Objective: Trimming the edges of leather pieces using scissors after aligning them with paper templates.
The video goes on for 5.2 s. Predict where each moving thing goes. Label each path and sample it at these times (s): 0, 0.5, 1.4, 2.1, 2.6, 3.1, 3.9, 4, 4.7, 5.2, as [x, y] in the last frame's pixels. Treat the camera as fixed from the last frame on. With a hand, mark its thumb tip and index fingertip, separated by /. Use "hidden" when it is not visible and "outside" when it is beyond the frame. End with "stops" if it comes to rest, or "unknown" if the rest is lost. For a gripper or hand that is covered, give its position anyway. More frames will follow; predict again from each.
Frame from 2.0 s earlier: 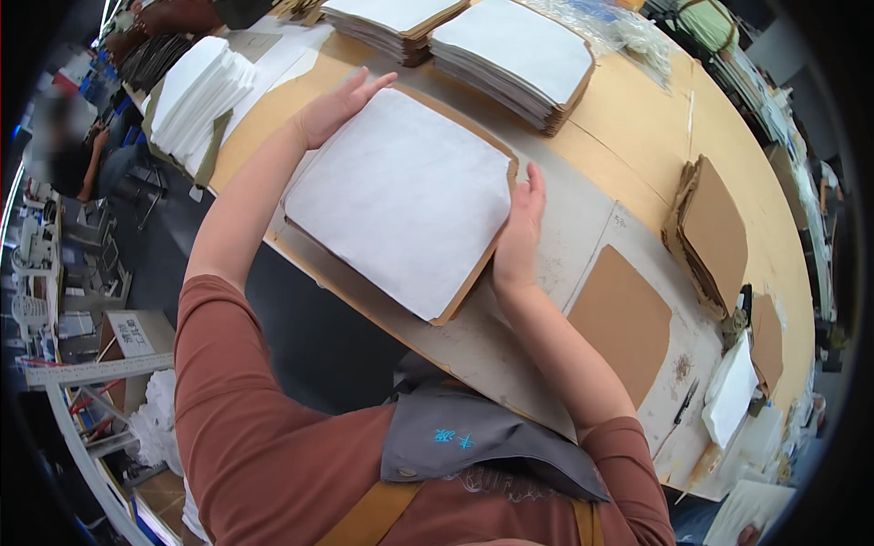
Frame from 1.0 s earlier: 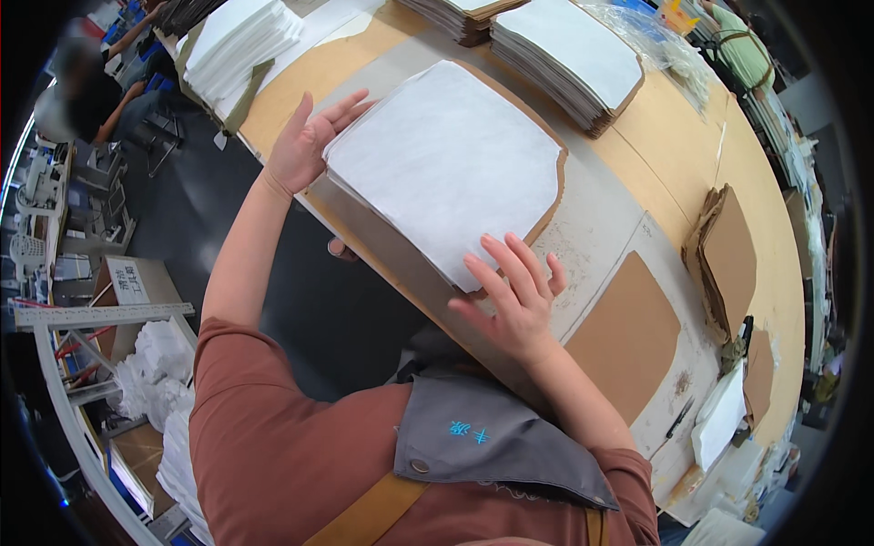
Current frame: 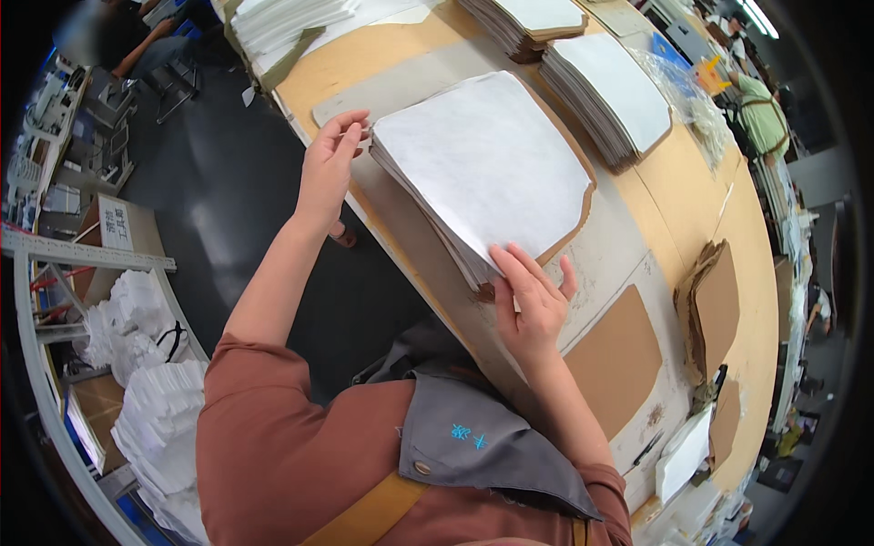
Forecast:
stack of brown leather pieces with white paper backing: [483, 177] [486, 177] [478, 174] [457, 173] [465, 172] [505, 191] stops
single brown leather piece: [615, 360] [615, 360] [615, 360] [615, 360] [615, 360] [615, 360] [615, 360] [610, 369] [611, 369] [608, 377]
yellow glue squeeze bottle: [646, 513] [646, 513] [646, 513] [646, 513] [646, 513] [646, 513] [643, 512] [642, 510] [644, 513] [650, 474]
left hand: [354, 123]/[371, 115] [370, 105]/[379, 118] [375, 131]/[365, 157] [343, 80]/[381, 87] [350, 67]/[385, 79] [344, 115]/[353, 98] [545, 390]/[565, 394] [549, 392]/[568, 395] [564, 395]/[581, 400] [557, 418]/[576, 419]
right hand: [500, 277]/[496, 255] [484, 289]/[494, 257] [472, 297]/[501, 247] [526, 295]/[565, 234] [464, 262]/[489, 214] [591, 358]/[603, 345] [644, 500]/[645, 514] [642, 499]/[639, 514] [634, 526]/[653, 492] [640, 481]/[656, 451]

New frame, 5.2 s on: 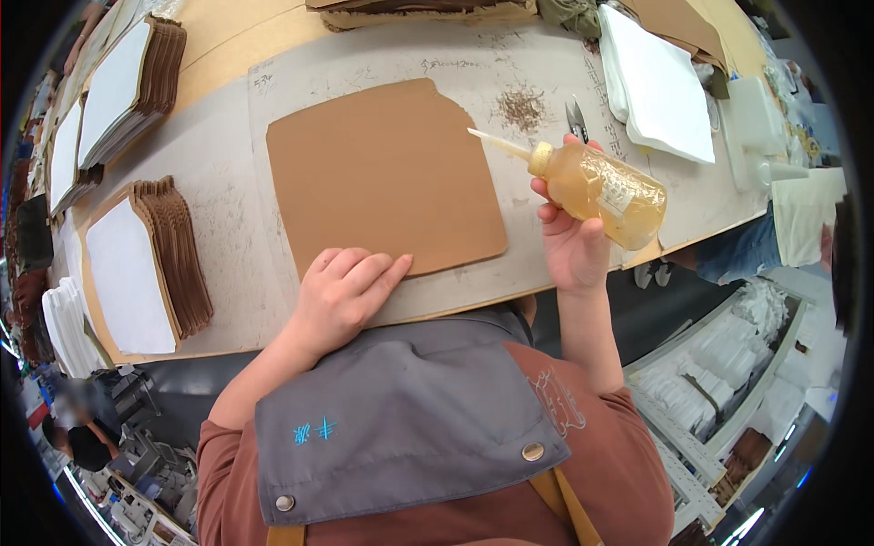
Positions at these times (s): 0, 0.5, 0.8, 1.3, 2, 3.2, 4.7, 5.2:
yellow glue squeeze bottle: [598, 192] [542, 139] [548, 121] [541, 110] [520, 131] [502, 133] [322, 165] [405, 174]
left hand: [382, 287]/[404, 260] [342, 248]/[345, 199] [304, 225]/[299, 178] [296, 229]/[296, 194] [298, 229]/[298, 195] [301, 226]/[300, 195] stops
right hand: [591, 224]/[589, 140] [512, 180]/[554, 107] [547, 174]/[571, 93] [538, 127]/[560, 94] [504, 157]/[547, 104] [477, 158]/[528, 109] [339, 199]/[325, 133] [413, 184]/[411, 142]

